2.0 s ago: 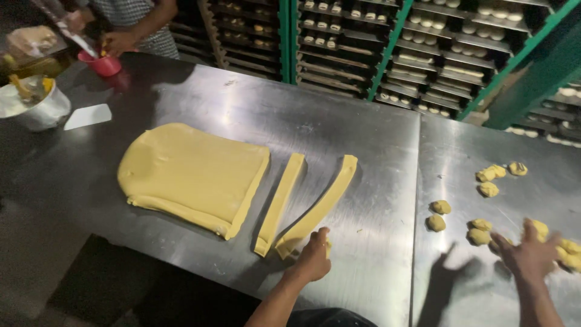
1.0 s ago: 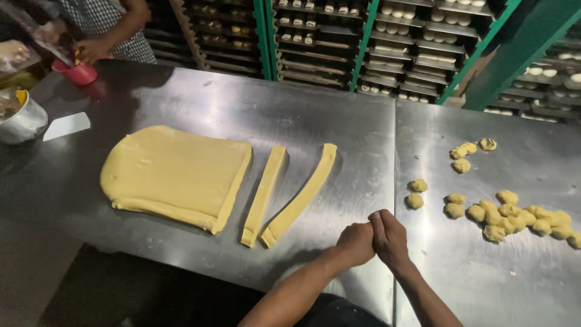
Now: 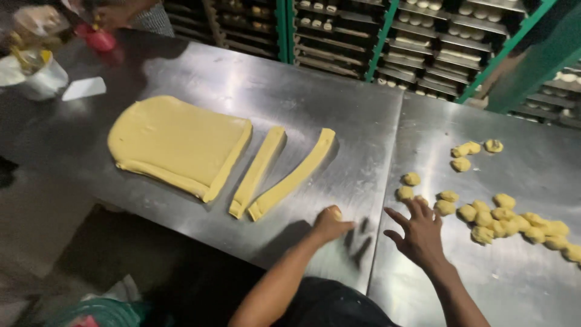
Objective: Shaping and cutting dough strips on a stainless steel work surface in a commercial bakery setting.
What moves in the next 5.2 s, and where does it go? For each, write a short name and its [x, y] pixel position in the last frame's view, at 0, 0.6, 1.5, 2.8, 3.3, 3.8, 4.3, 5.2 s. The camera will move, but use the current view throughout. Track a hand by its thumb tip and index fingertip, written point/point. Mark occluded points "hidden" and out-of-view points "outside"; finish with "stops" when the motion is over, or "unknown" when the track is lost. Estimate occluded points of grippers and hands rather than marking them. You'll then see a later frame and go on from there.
long yellow dough strip: [298, 177] [298, 177] [285, 172] [327, 210] [337, 219] [330, 232] [317, 221] [318, 224]
small yellow dough piece: [337, 213] [397, 192] stops
left hand: [352, 222]/[339, 217] [300, 240]/[296, 232] [236, 206]/[235, 206] [285, 217]/[288, 197] [303, 210]/[305, 208] [317, 234]/[309, 199] [284, 239]/[274, 208] [297, 253]/[294, 224]
right hand: [381, 226]/[384, 206] [376, 236]/[383, 240] [319, 133]/[328, 124] [374, 247]/[381, 225] unknown

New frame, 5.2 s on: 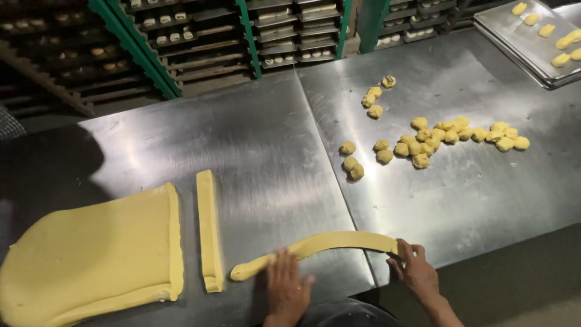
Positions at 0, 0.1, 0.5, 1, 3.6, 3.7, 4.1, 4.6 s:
long yellow dough strip: [318, 243] [319, 241] [329, 233] [318, 230] [337, 228] [330, 229] [333, 227] [318, 230]
left hand: [314, 278]/[293, 253] [335, 267]/[311, 234] [332, 226]/[322, 207] [380, 221]/[352, 196] [441, 255]/[428, 225] [435, 249]/[427, 224] [426, 206]/[401, 201] [387, 204]/[372, 200]
right hand: [390, 260]/[399, 241] [389, 261]/[397, 242] [412, 258]/[412, 243] [408, 247]/[405, 233] unknown

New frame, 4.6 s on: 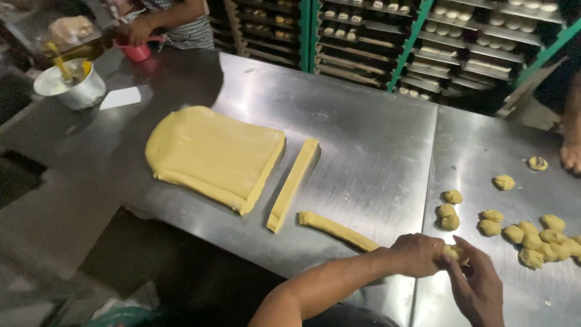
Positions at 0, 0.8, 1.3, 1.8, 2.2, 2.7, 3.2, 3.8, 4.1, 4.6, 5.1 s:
long yellow dough strip: [370, 245] [356, 245] [379, 251] [345, 238] [346, 235] [348, 238] [358, 241] [353, 235] [354, 237] [353, 233] [331, 229]
left hand: [455, 268]/[440, 257] [441, 252]/[430, 250] [401, 220]/[399, 218] [423, 252]/[421, 252] [415, 261]/[405, 258] [416, 246]/[408, 245] [391, 209]/[394, 201] [435, 255]/[426, 246] [429, 252]/[422, 247] [426, 238]/[421, 238] [415, 241]/[434, 220]
right hand: [454, 258]/[461, 244] [446, 226]/[445, 235] [418, 262]/[415, 267] [437, 242]/[442, 234] [434, 251]/[440, 248] [431, 226]/[427, 236] [406, 254]/[408, 250] [455, 245]/[456, 238] [445, 239]/[446, 231] [445, 232]/[437, 239] [424, 237]/[429, 223]

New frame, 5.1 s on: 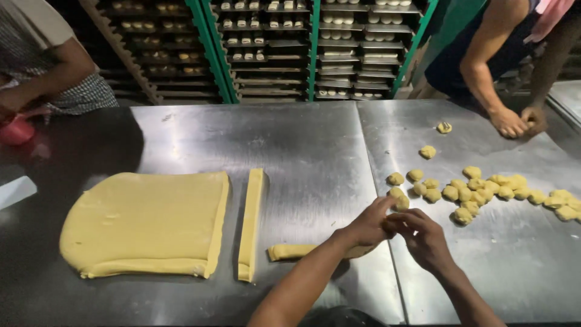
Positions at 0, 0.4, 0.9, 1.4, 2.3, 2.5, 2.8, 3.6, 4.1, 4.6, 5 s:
long yellow dough strip: [313, 251] [334, 248] [330, 246] [324, 242] [309, 245] [312, 243] [330, 242] [308, 248] [331, 242] [334, 240] [323, 243]
left hand: [391, 231]/[399, 206] [413, 233]/[405, 233] [352, 212]/[352, 206] [389, 230]/[379, 226] [365, 220]/[373, 188] [377, 224]/[375, 210] [391, 222]/[387, 219] [376, 227]/[372, 206] [388, 221]/[383, 222] [385, 225]/[379, 223] [368, 215]/[367, 197]
right hand: [399, 227]/[398, 212] [413, 208]/[409, 208] [384, 245]/[388, 247] [396, 212]/[394, 206] [382, 218]/[387, 204] [386, 217]/[384, 206] [390, 201]/[383, 201] [380, 220]/[378, 211] [389, 197]/[390, 204] [390, 204]/[391, 215] [388, 220]/[388, 205]

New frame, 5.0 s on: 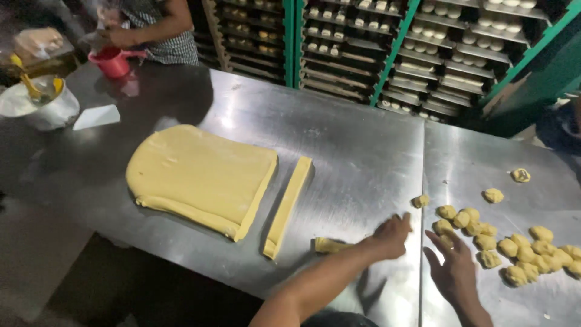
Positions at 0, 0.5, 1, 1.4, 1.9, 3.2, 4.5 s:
long yellow dough strip: [343, 247] [351, 242] [356, 249] [377, 246] [414, 231] [408, 213] hidden
left hand: [398, 236]/[403, 218] [411, 239]/[400, 236] [421, 248]/[417, 246] [403, 223]/[403, 221] [426, 240]/[421, 234] [421, 226]/[420, 216] [366, 210]/[364, 209]
right hand: [422, 248]/[426, 233] [426, 231]/[423, 224] [433, 224]/[425, 229] [433, 248]/[425, 255] [444, 228]/[442, 222] [439, 217]/[438, 201] [407, 233]/[409, 239]

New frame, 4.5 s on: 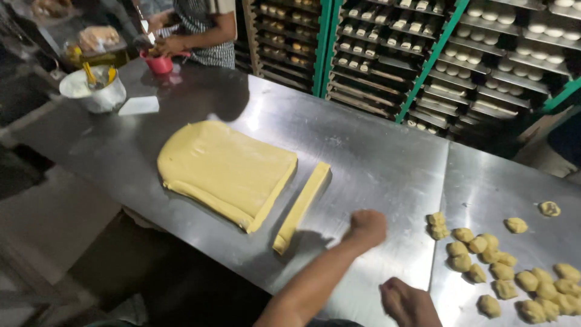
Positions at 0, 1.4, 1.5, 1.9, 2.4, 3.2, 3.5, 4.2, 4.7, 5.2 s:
long yellow dough strip: hidden [368, 284] [360, 276] [365, 265] [361, 288] [367, 295] [380, 263] hidden hidden hidden
left hand: [388, 233]/[386, 231] [365, 293]/[364, 275] [367, 293]/[365, 274] [378, 264]/[373, 238] [347, 294]/[355, 276] [351, 296]/[348, 278] [387, 276]/[379, 269] [426, 271]/[416, 266] [425, 272]/[415, 264] [423, 270]/[427, 249]
right hand: [432, 263]/[433, 270] [367, 298]/[370, 279] [363, 292]/[371, 274] [375, 267]/[386, 248] [372, 280]/[380, 257] [388, 278]/[394, 266] [397, 268]/[394, 255] [429, 241]/[430, 248] [435, 259]/[434, 269] [426, 267]/[426, 256]

